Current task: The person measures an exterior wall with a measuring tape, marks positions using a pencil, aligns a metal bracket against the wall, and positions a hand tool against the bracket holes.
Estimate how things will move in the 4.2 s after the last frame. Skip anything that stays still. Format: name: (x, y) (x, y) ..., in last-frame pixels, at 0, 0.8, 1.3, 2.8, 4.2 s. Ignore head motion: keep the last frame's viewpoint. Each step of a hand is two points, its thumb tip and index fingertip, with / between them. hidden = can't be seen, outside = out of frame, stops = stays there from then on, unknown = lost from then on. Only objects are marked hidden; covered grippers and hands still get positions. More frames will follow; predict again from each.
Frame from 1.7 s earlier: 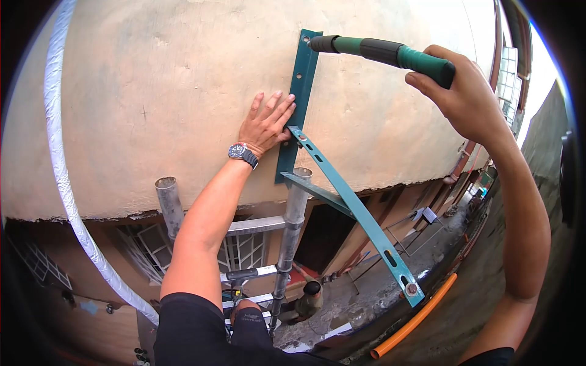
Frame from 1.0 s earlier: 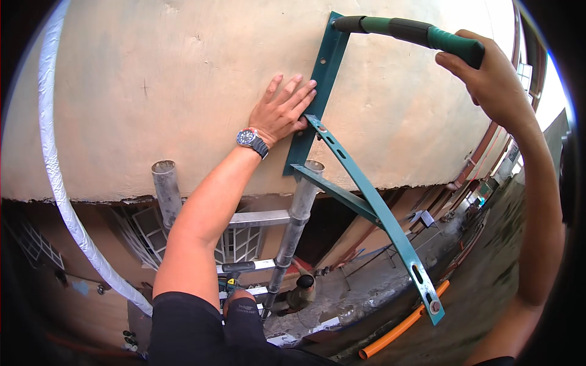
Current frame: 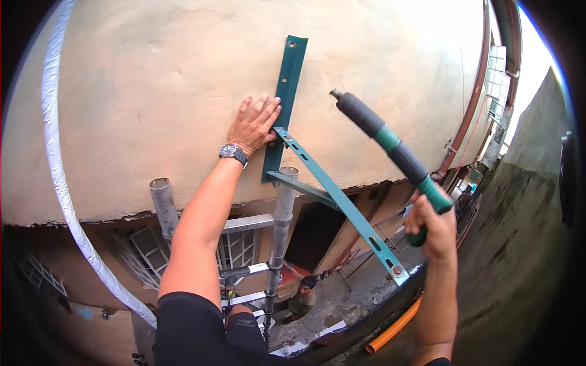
green and black nail gun: (403, 159) (419, 192) (414, 187) (403, 192) (327, 83)
left hand: (275, 134)/(279, 107) (273, 130)/(280, 107) (274, 44)/(284, 42) (270, 138)/(278, 126) (271, 128)/(280, 113)
right hand: (419, 196)/(416, 198) (391, 251)/(424, 238) (392, 243)/(417, 230) (386, 250)/(412, 232) (351, 110)/(369, 105)

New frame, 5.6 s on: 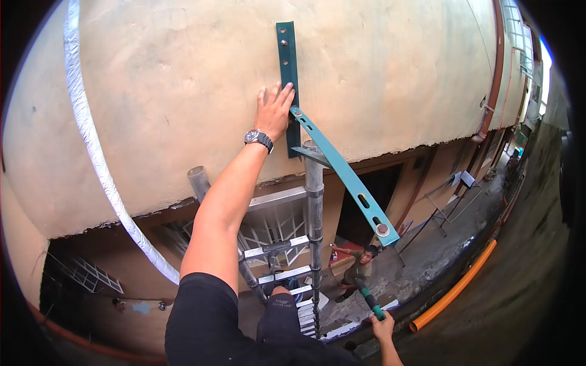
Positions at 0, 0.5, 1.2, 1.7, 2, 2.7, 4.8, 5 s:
green and black nail gun: (371, 301) (347, 322) (332, 320) (344, 330) (334, 336) (343, 337) hidden (320, 312)
left hand: (284, 109)/(293, 90) (310, 301)/(307, 294) (332, 292)/(332, 296) (347, 312)/(348, 316) (340, 316)/(340, 320) (342, 318)/(344, 322) unknown
right hand: (371, 316)/(378, 317) (346, 332)/(354, 331) (328, 331)/(340, 329) (340, 340)/(351, 337) (336, 345)/(347, 342) (338, 345)/(350, 340) unknown

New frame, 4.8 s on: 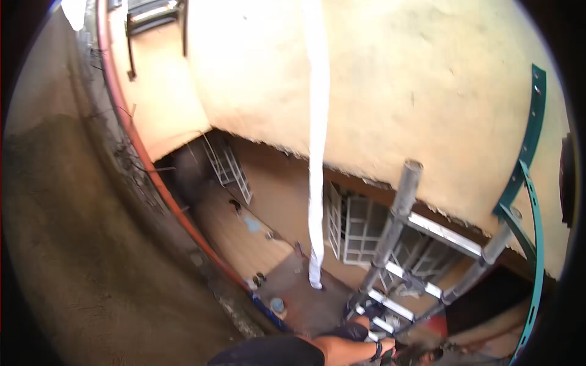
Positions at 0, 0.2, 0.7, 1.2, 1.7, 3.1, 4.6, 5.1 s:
green and black nail gun: hidden (385, 362) outside outside (414, 355) (419, 357) outside outside

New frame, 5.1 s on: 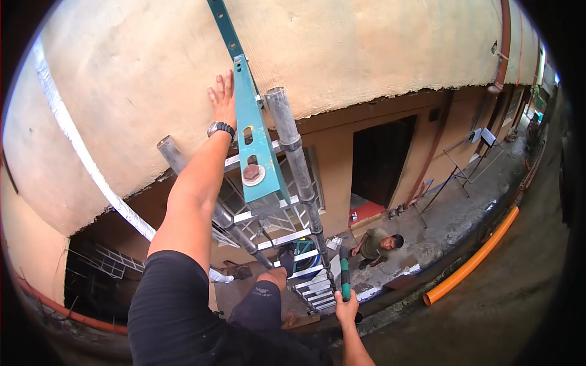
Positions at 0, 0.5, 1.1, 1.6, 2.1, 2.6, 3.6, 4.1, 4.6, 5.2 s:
green and black nail gun: (345, 276) (318, 271) (310, 282) (306, 287) (306, 287) (323, 296) (368, 318) (384, 325) (385, 322) (385, 318)
left hand: (246, 101)/(235, 75) (301, 227)/(302, 233) (311, 257)/(311, 259) (307, 263)/(308, 265) (305, 260)/(304, 263) (311, 274)/(311, 274) (343, 275)/(339, 274) (332, 275)/(328, 280) (328, 278)/(324, 283) (359, 319)/(349, 325)
right hand: (336, 293)/(343, 293) (309, 296)/(320, 292) (293, 307)/(310, 299) (289, 310)/(305, 302) (295, 307)/(309, 300) (321, 309)/(335, 306) (366, 320)/(363, 324) (381, 331)/(378, 335) unknown

